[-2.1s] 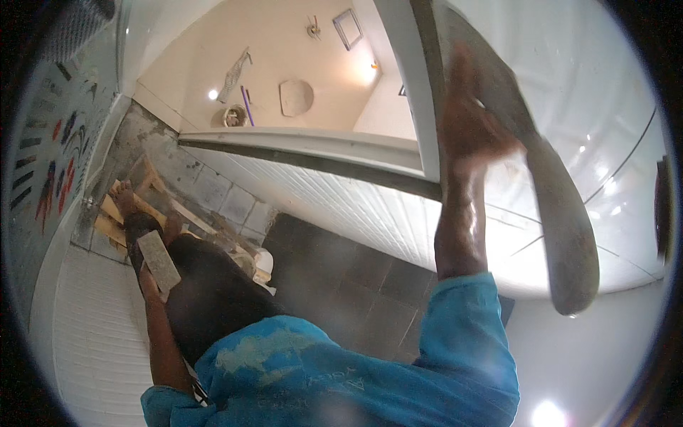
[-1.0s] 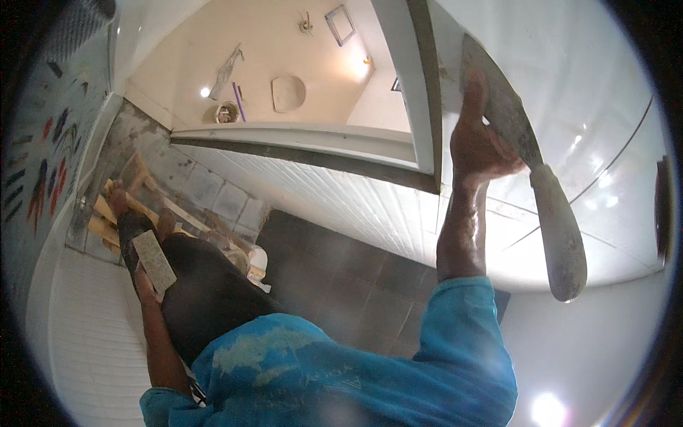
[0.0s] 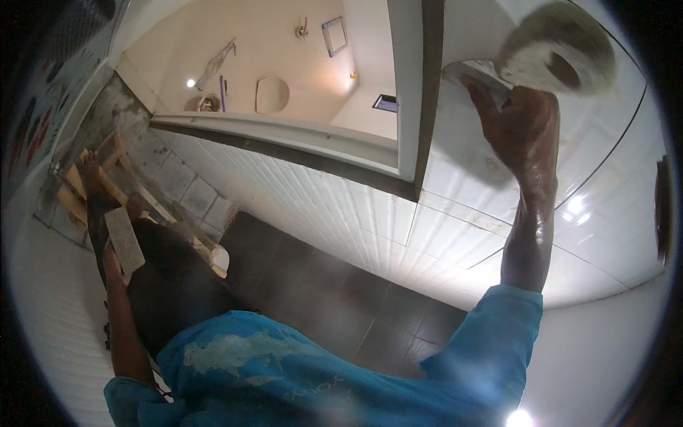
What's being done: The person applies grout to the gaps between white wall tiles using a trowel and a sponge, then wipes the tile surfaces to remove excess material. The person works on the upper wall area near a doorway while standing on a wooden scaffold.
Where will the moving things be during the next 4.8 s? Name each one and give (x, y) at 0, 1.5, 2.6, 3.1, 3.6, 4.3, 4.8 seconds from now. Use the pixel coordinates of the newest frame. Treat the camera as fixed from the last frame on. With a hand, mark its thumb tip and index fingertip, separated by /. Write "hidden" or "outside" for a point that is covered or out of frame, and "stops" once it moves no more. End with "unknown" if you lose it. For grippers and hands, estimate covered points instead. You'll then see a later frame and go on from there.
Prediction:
putty knife with pale handle: (512, 68) (466, 78) (523, 74) (545, 74) (539, 60) (534, 42) (538, 64)
left hand: (109, 240)/(118, 233) (111, 240)/(118, 233) (106, 225)/(117, 217) stops
right hand: (464, 80)/(488, 76) (450, 105)/(467, 98) outside/(473, 1) outside outside outside outside

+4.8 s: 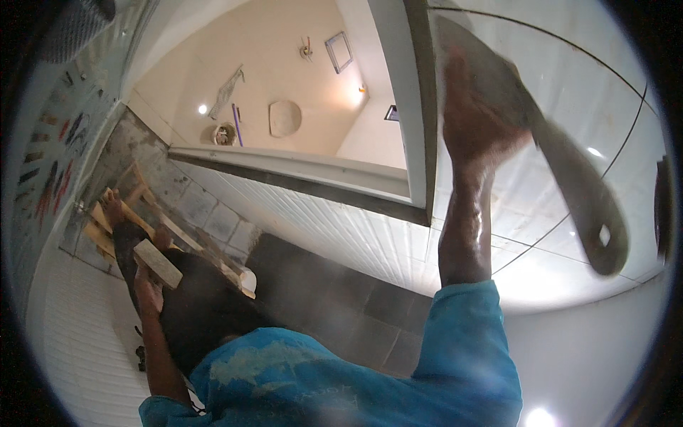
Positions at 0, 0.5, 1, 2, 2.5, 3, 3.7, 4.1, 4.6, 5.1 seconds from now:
putty knife with pale handle: (526, 109) (526, 141) (519, 138) (548, 260) (546, 259) (542, 258) (539, 258) (544, 217) (547, 73) (546, 41)
rectangular beige sponge: (158, 264) (159, 264) (157, 264) outside (429, 97) outside outside (211, 206) (162, 255) (164, 252)
left hand: (141, 262)/(147, 256) (139, 264)/(148, 256) (141, 263)/(146, 256) (413, 48)/(410, 1) (426, 85)/(431, 40) outside outside (215, 191)/(206, 173) (155, 247)/(136, 240) (156, 245)/(136, 240)
right hand: (441, 50)/(462, 48) (440, 66)/(462, 62) (420, 73)/(449, 61) (570, 232)/(585, 227) (569, 236)/(585, 232) (563, 236)/(578, 232) (569, 241)/(578, 232) (515, 158)/(523, 154) outside outside

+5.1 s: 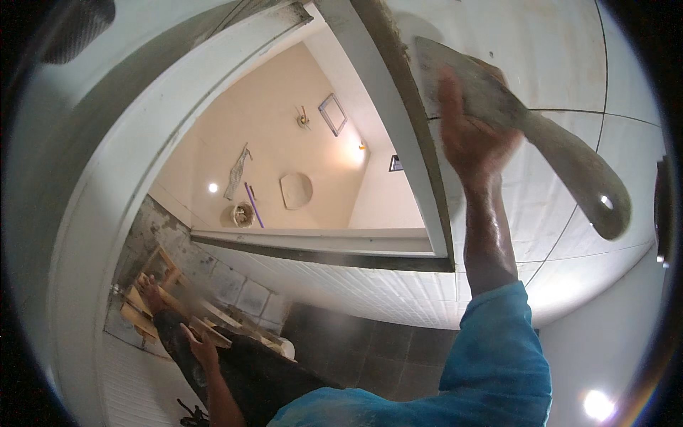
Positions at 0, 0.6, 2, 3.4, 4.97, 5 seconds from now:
putty knife with pale handle: (514, 113) (505, 55) outside hidden outside outside
right hand: (437, 72)/(449, 60) (412, 44)/(437, 37) outside/(415, 6) outside outside outside

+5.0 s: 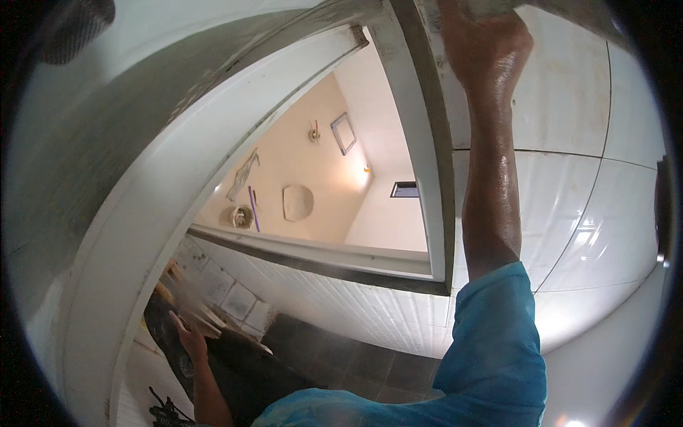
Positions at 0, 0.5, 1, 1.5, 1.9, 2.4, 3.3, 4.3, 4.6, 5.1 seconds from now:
putty knife with pale handle: (534, 3) (475, 5) (491, 3) (522, 4) (519, 5) (517, 11) (524, 46) (499, 15) (435, 18) (470, 40)
right hand: outside outside outside (457, 1)/(469, 8) (454, 3)/(474, 14) (453, 14)/(467, 32) (456, 43)/(473, 61) (475, 11)/(480, 6) (446, 7)/outside (454, 48)/(449, 33)

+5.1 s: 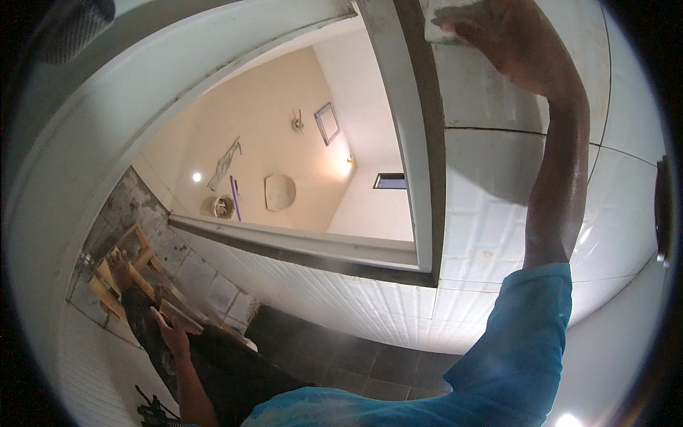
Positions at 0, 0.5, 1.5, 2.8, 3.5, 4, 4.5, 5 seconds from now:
putty knife with pale handle: (464, 16) (477, 127) (477, 119) (533, 91) (535, 120) (524, 140) (529, 156) (533, 152)
right hand: (447, 22)/(442, 9) (473, 92)/(456, 65) (468, 76)/(448, 48) (457, 57)/(478, 52) (459, 82)/(473, 80) (459, 101)/(473, 96) (467, 105)/(487, 100) (471, 102)/(499, 106)

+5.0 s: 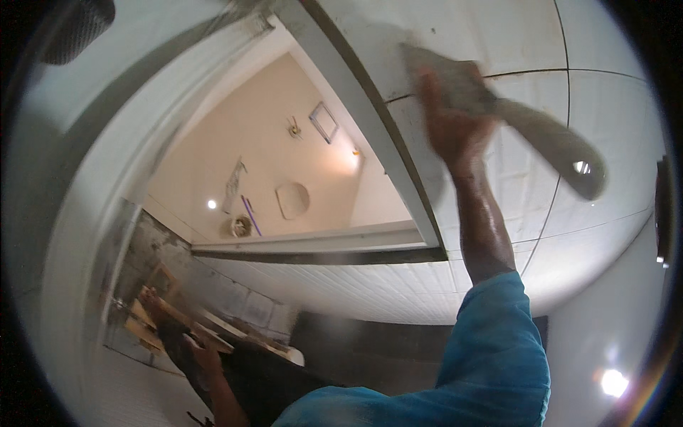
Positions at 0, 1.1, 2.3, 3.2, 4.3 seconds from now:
putty knife with pale handle: (493, 105) (493, 73) (453, 115) (427, 313) (446, 340)
rectangular beige sponge: (211, 336) (210, 341) (202, 276) outside (333, 48)
left hand: (203, 331)/(183, 333) (201, 335)/(200, 340) (196, 266)/(187, 249) outside (345, 99)/(328, 73)
right hand: (413, 75)/(443, 69) (435, 44)/(449, 46) (405, 77)/(403, 68) (405, 296)/(403, 296) (424, 317)/(421, 312)

